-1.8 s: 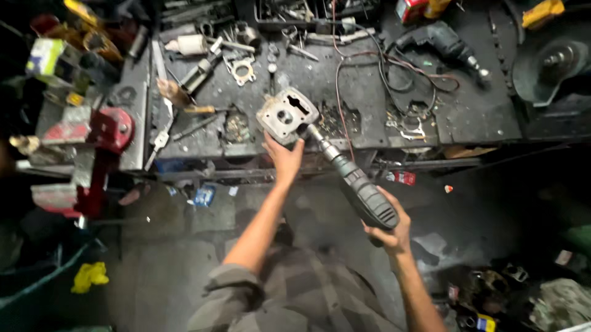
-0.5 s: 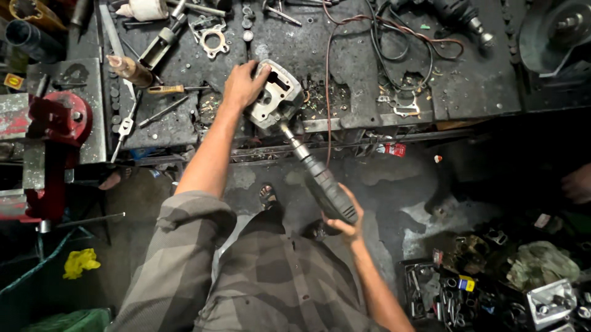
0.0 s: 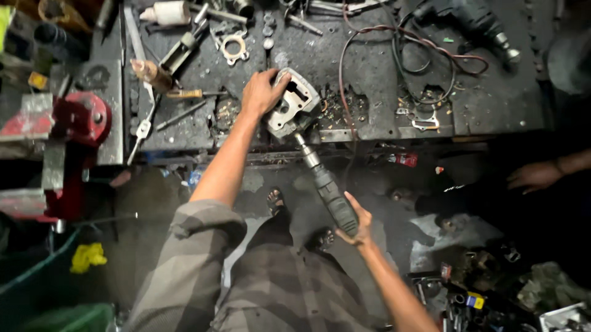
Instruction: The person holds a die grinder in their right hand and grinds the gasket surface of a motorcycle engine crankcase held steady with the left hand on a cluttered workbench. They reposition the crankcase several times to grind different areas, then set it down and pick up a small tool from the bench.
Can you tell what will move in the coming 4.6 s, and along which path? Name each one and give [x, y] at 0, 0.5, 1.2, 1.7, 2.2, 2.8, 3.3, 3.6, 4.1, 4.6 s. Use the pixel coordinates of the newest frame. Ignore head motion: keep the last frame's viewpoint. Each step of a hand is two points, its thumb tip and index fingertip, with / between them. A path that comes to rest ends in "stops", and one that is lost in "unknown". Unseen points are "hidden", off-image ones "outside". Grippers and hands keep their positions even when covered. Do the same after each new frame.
dark grey corded drill with wire brush bit: [329, 190] [323, 188] [320, 184] [321, 185] [321, 188] [323, 189] [322, 188] [321, 187] [321, 185] [317, 182]
right hand: [335, 228]/[346, 191] [324, 226]/[334, 194] [321, 218]/[330, 191] [319, 217]/[324, 193] [320, 222]/[322, 203] [319, 221]/[309, 214] [321, 223]/[322, 201] [319, 224]/[320, 200] [319, 218]/[310, 208] [317, 216]/[321, 195]

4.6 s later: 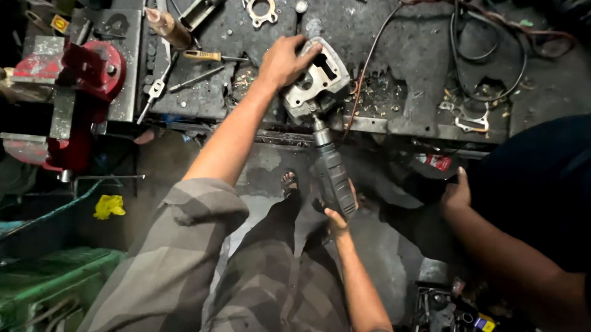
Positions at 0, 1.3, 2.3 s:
dark grey corded drill with wire brush bit: [333, 172] [378, 189] [339, 211]
silver metal engine casting: [314, 80] [319, 100] [313, 96]
left hand: [320, 46]/[305, 39] [334, 76]/[322, 66] [316, 61]/[305, 64]
right hand: [327, 208]/[336, 187] [368, 232]/[389, 201] [345, 259]/[362, 216]

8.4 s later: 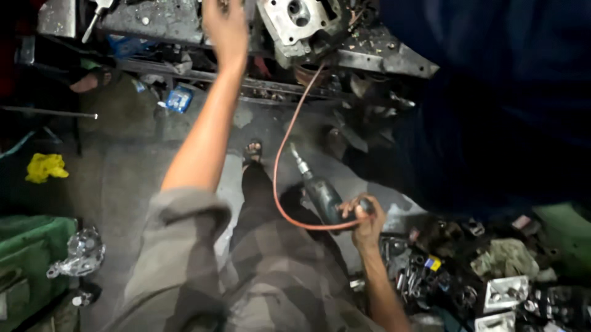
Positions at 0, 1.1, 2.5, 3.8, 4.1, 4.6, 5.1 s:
dark grey corded drill with wire brush bit: [323, 196] [196, 180] [300, 186] [342, 161] [333, 150] [327, 147] [324, 146]
left hand: [231, 7]/[226, 7] [175, 154]/[195, 157] [298, 122]/[300, 130] [275, 26]/[250, 26] outside outside outside
right hand: [359, 206]/[356, 201] [233, 211]/[211, 172] [294, 225]/[330, 190] [340, 204]/[346, 182] [329, 191]/[327, 180] [322, 187]/[315, 180] [316, 188]/[322, 169]

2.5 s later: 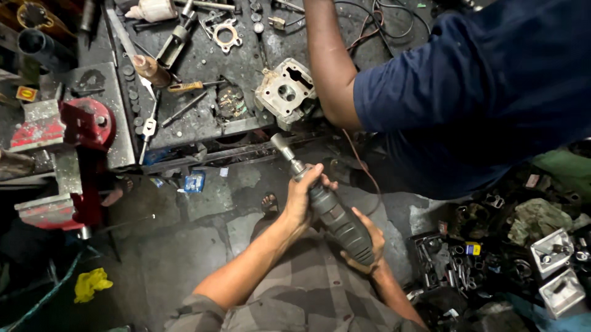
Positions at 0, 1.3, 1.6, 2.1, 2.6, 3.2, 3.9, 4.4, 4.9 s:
dark grey corded drill with wire brush bit: [332, 212] [354, 184] [343, 177] [338, 176] [335, 177] [334, 174] [342, 169] [339, 176] [346, 200]
left hand: [316, 166]/[318, 171] [273, 107]/[253, 111] [289, 61]/[277, 57] [288, 62]/[277, 62] [288, 61]/[281, 59] [286, 60]/[277, 57] [284, 58]/[275, 56] [278, 56]/[270, 50] [312, 175]/[323, 177]
right hand: [339, 246]/[356, 208] [367, 218]/[364, 199] [353, 212]/[348, 203] [346, 210]/[338, 207] [342, 212]/[340, 195] [339, 208]/[351, 174] [354, 198]/[342, 195] [348, 209]/[334, 202] [359, 237]/[355, 214]

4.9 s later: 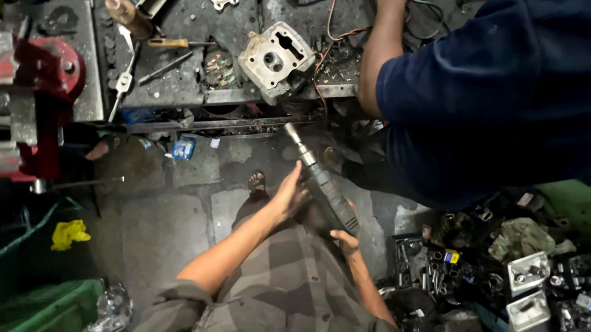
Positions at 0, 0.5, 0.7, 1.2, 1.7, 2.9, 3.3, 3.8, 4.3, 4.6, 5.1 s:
dark grey corded drill with wire brush bit: [328, 192] [313, 206] [318, 213] [315, 223] [268, 208] [260, 151] [253, 142] [251, 149] [243, 113] [202, 73] [184, 43]
left hand: [296, 161]/[308, 165] [278, 173]/[294, 170] [281, 180]/[295, 176] [271, 193]/[292, 181] [222, 173]/[252, 161] [187, 94]/[236, 94] [219, 106]/[226, 86] [229, 118]/[243, 121] [208, 102]/[242, 114] [189, 90]/[182, 46] [151, 46]/[189, 33]
right hand: [334, 232]/[335, 208] [320, 237]/[330, 201] [325, 247]/[337, 208] [323, 249]/[335, 218] [279, 235]/[292, 208] [276, 204]/[295, 152] [273, 190]/[285, 137] [270, 188]/[263, 139] [241, 144]/[238, 86] [205, 105]/[206, 42] [200, 75]/[199, 20]

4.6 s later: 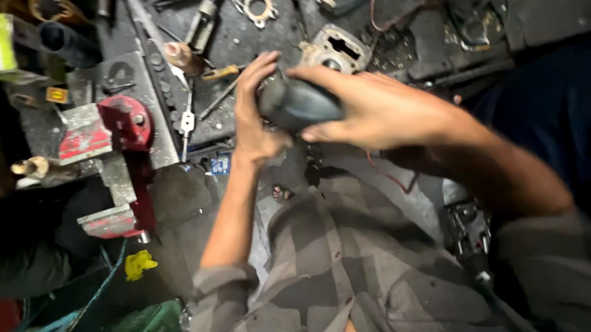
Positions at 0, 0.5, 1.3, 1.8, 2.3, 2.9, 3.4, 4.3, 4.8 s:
dark grey corded drill with wire brush bit: [297, 103] [264, 76] [283, 81] [289, 90] [293, 92] [345, 117] [350, 152] [344, 154] [322, 162]
left hand: [287, 123]/[262, 79] [234, 86]/[251, 61] [254, 90]/[263, 69] [263, 91]/[266, 70] [268, 89]/[274, 71] [306, 74]/[281, 48] [363, 137]/[361, 131] [300, 122]/[342, 116] [255, 96]/[311, 128]
right hand: [316, 137]/[299, 72] [296, 106]/[283, 52] [306, 115]/[289, 54] [302, 124]/[294, 65] [304, 126]/[297, 68] [363, 159]/[365, 123] [371, 156]/[345, 141] [373, 153]/[341, 156] [357, 164]/[332, 161]

